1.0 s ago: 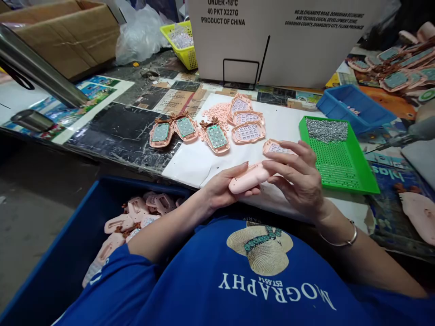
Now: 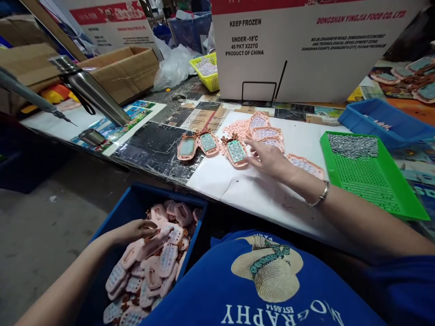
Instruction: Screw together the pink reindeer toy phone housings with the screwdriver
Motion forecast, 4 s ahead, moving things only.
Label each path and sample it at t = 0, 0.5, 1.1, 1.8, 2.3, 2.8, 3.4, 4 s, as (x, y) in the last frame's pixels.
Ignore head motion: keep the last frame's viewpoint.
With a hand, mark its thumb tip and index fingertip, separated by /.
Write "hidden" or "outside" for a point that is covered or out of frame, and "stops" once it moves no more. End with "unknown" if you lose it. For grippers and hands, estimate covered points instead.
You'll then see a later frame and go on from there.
pink reindeer housing with antlers and green board: (236, 151) (233, 151) (279, 175) (305, 162) (301, 164) (298, 165) (287, 174) (287, 212)
left hand: (168, 212)/(172, 210) (226, 168)/(220, 158) (269, 168)/(259, 175) (281, 170)/(277, 165) (282, 171)/(278, 165) (282, 172)/(277, 167) (288, 166)/(291, 174) (286, 191)/(287, 191)
right hand: (247, 158)/(244, 143) (232, 154)/(242, 129) (290, 159)/(258, 170) (301, 173)/(300, 149) (298, 174)/(293, 156) (295, 177)/(289, 156) (288, 184)/(285, 162) (289, 188)/(286, 192)

